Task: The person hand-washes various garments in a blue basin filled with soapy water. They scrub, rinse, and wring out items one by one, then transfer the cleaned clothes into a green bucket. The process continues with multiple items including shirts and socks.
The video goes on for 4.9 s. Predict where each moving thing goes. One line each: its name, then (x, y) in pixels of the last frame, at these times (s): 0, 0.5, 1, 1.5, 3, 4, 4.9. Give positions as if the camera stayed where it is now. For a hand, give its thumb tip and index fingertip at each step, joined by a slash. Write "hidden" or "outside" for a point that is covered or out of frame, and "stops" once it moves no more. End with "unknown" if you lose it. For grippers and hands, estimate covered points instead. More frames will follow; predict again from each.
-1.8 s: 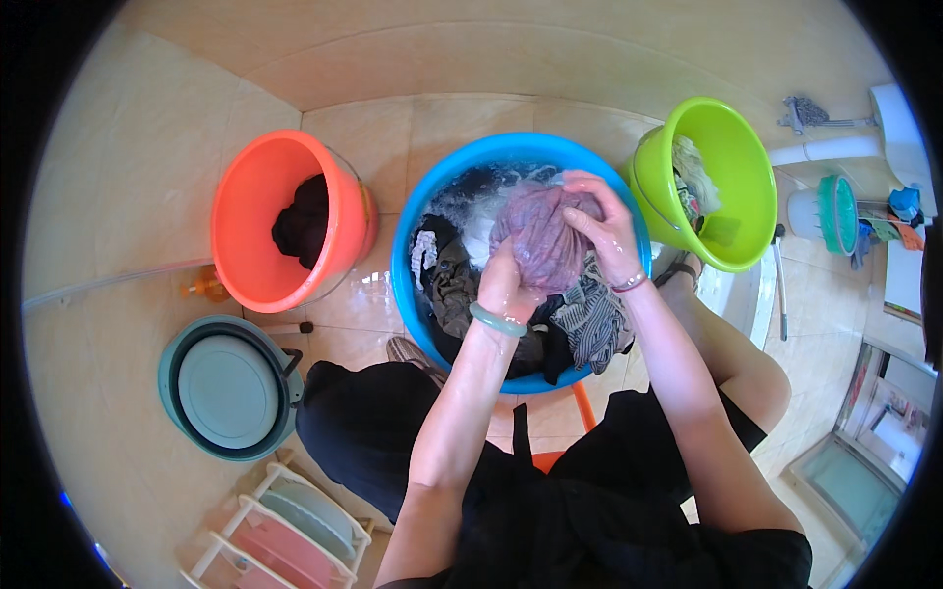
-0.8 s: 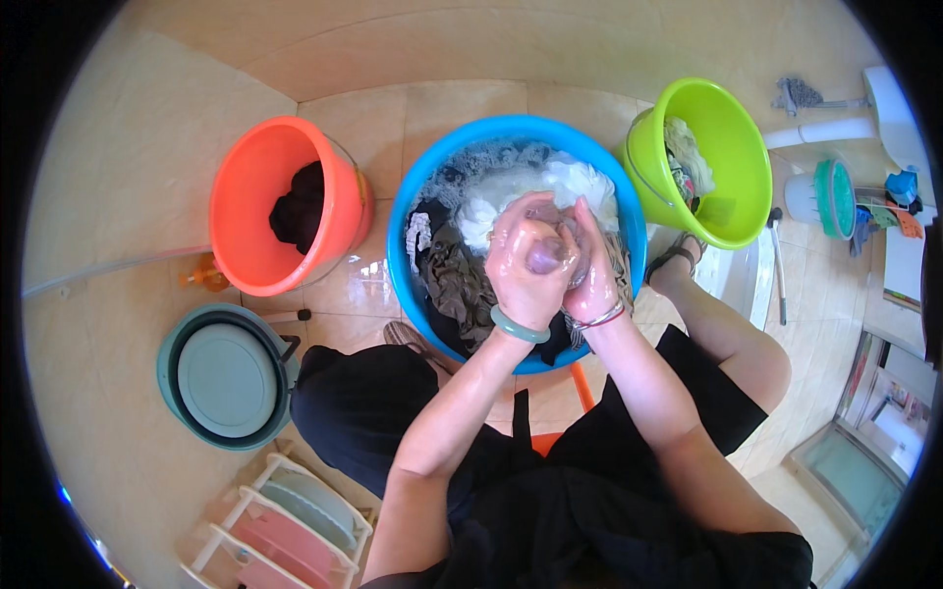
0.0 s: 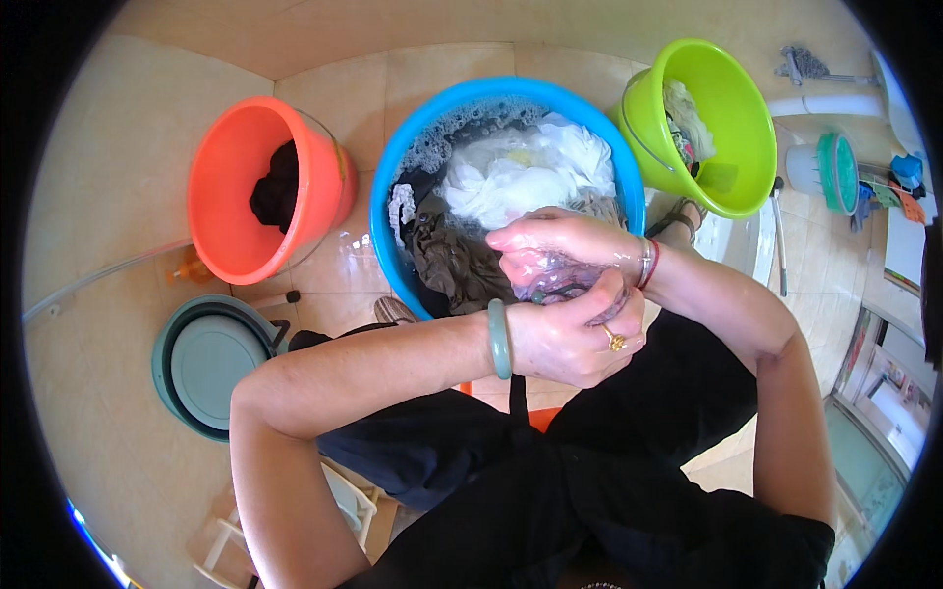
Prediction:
mauve purple garment: (563, 281) (535, 249) (571, 158) (704, 128) (693, 131) stops
white shirt with yellow trim and pink print: (505, 180) (505, 180) (505, 180) (505, 180) (537, 103) (517, 183) (507, 201)
left hand: (592, 344)/(607, 325) (557, 314)/(574, 300) (524, 118)/(543, 123) (677, 116)/(656, 101) (313, 73)/(350, 70) (507, 196)/(496, 183) (487, 165)/(516, 153)
right hand: (492, 233)/(530, 253) (498, 209)/(504, 229) (628, 133)/(602, 115) (736, 139)/(715, 134) (597, 118)/(613, 58) (504, 175)/(501, 156) (458, 280)/(455, 248)

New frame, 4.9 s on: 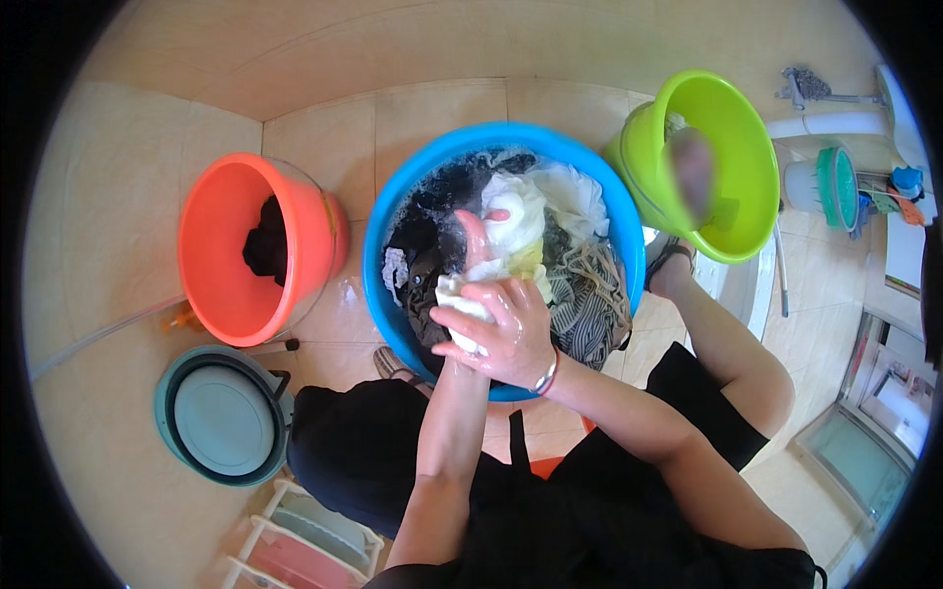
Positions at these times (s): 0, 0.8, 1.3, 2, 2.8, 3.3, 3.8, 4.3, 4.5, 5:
white shirt with yellow trim and pink print: (498, 258) (485, 218) (495, 229) (487, 262) (486, 214) (513, 227) (469, 242) (486, 261) (489, 274) (496, 233)
left hand: (476, 218)/(507, 203) (484, 233)/(447, 207) (476, 231)/(462, 223) (462, 224)/(498, 222) (484, 237)/(454, 213) (494, 243)/(482, 221) (441, 203)/(479, 198) (451, 247)/(479, 236) (447, 253)/(471, 238) (548, 249)/(533, 217)
right hand: (449, 345)/(444, 317) (511, 223)/(507, 195) (500, 221)/(499, 205) (436, 351)/(428, 327) (515, 223)/(517, 204) (515, 222)/(518, 206) (468, 314)/(458, 307) (428, 338)/(445, 334) (495, 244)/(499, 247) (529, 248)/(523, 197)

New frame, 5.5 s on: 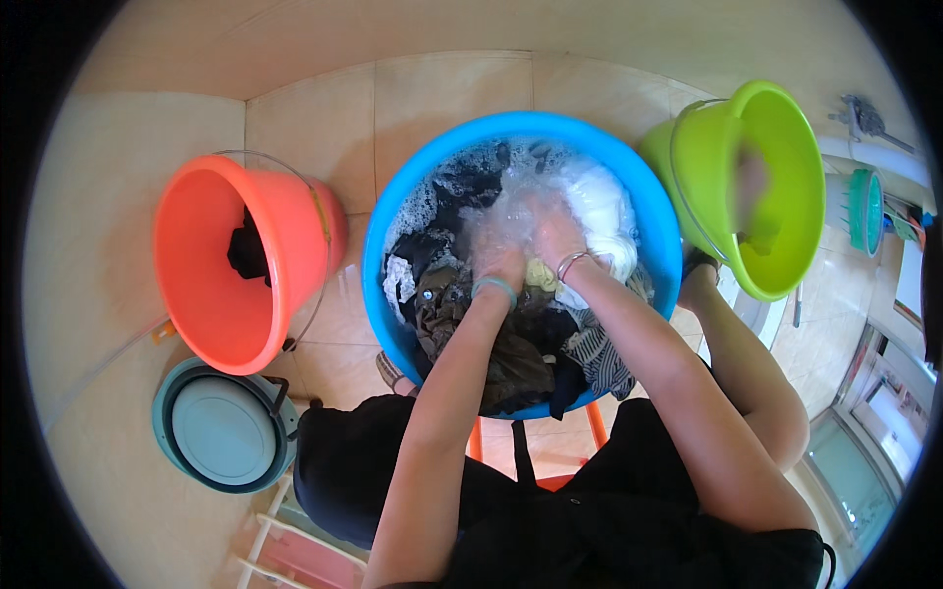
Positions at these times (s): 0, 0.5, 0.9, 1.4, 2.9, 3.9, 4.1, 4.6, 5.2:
white shirt with yellow trim and pink print: (526, 221) (521, 217) (516, 341) (505, 333) (512, 222) (777, 487) (535, 388) (585, 337) (612, 418)
left hand: (517, 242)/(503, 214) (513, 228)/(496, 200) (453, 229)/(511, 205) (485, 246)/(530, 256) (525, 213)/(501, 198) (659, 526)/(588, 129) (667, 385)/(616, 256) (553, 369)/(641, 343) (605, 401)/(686, 359)
right hand: (530, 224)/(520, 191) (529, 221)/(525, 193) (545, 427)/(534, 399) (502, 341)/(517, 330) (515, 216)/(514, 200) unknown

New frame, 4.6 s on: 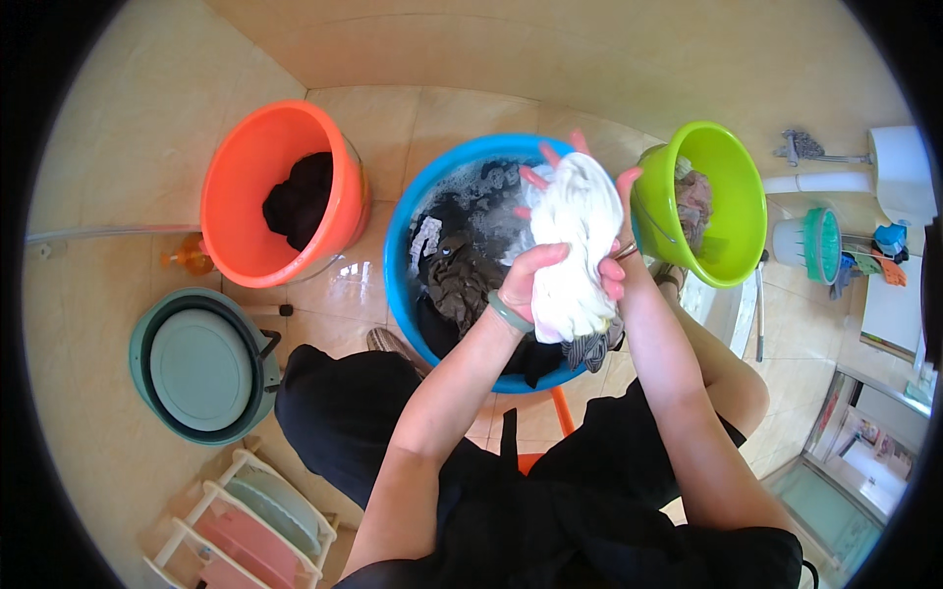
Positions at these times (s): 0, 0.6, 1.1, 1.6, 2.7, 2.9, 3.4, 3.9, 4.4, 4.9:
white shirt with yellow trim and pink print: (575, 247) (598, 262) (594, 265) (577, 271) (577, 342) (562, 348) (560, 321) (576, 311) (586, 320) (576, 299)
left hand: (556, 243)/(612, 243) (592, 231)/(642, 240) (637, 265)/(632, 244) (607, 272)/(592, 256) (550, 286)/(571, 279) (547, 327)/(563, 316) (532, 277)/(558, 269) (545, 269)/(571, 264) (598, 295)/(601, 271) (582, 284)/(563, 258)
right hand: (644, 167)/(573, 133) (648, 212)/(621, 175) (596, 175)/(578, 179) (563, 177)/(565, 208) (568, 246)/(523, 248) (570, 195)/(531, 207) (555, 296)/(561, 248) (633, 270)/(635, 209) (592, 246)/(566, 214) (550, 227)/(548, 235)

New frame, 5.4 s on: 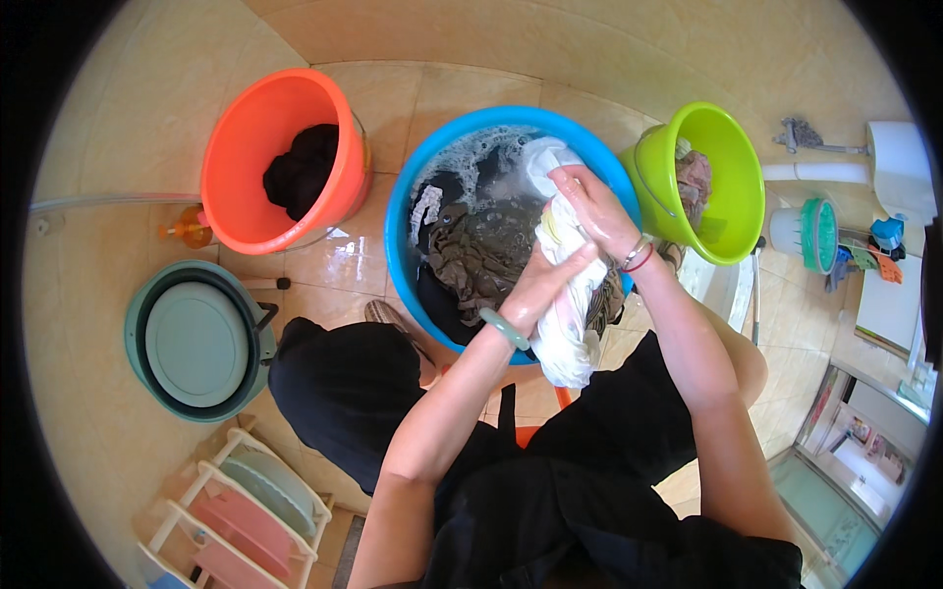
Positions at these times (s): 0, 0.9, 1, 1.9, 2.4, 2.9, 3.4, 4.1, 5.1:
white shirt with yellow trim and pink print: (569, 287) (573, 290) (568, 288) (540, 263) (560, 212) (743, 200) (700, 157) stops
small plain white garment: (547, 162) (547, 162) (547, 162) (547, 162) (547, 162) (547, 162) (547, 162) (530, 194) (523, 197)
left hand: (575, 234)/(582, 221) (622, 283)/(611, 250) (617, 279)/(603, 242) (550, 241)/(515, 202) (545, 176)/(562, 163) (755, 154)/(734, 139) (604, 172)/(594, 150) (515, 192)/(509, 180) (516, 167)/(524, 191)
right hand: (557, 178)/(550, 178) (574, 201)/(568, 223) (562, 196)/(560, 223) (563, 215)/(565, 182) (650, 212)/(633, 187) (745, 203)/(735, 183) (658, 179)/(658, 164) (521, 185)/(520, 184) (503, 213)/(514, 197)

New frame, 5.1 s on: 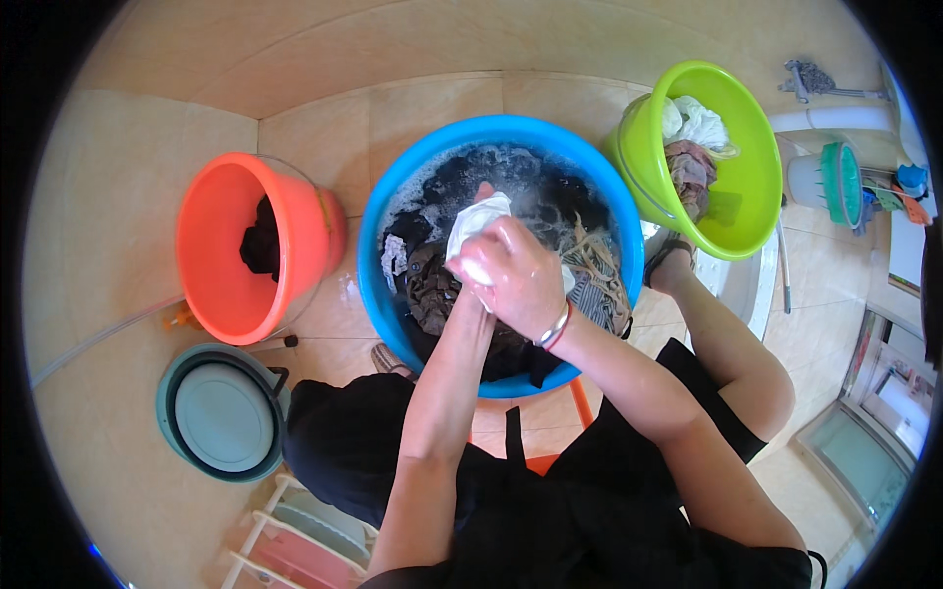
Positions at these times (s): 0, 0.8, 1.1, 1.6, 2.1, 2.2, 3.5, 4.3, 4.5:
small plain white garment: (483, 239) (502, 206) (501, 216) (505, 241) (495, 247) (512, 234) (506, 245) (488, 202) (486, 210)
left hand: (474, 197)/(487, 226) (484, 230)/(476, 196) (492, 209)/(499, 205) (474, 194)/(506, 192) (447, 219)/(476, 212) (460, 215)/(478, 207) (487, 207)/(516, 206) (467, 218)/(448, 206) (499, 237)/(471, 201)
right hand: (458, 270)/(467, 250) (508, 215)/(510, 193) (512, 201)/(511, 185) (469, 320)/(441, 296) (484, 206)/(497, 214) (525, 177)/(534, 188) (450, 318)/(436, 295) (527, 194)/(532, 179) (514, 216)/(517, 194)

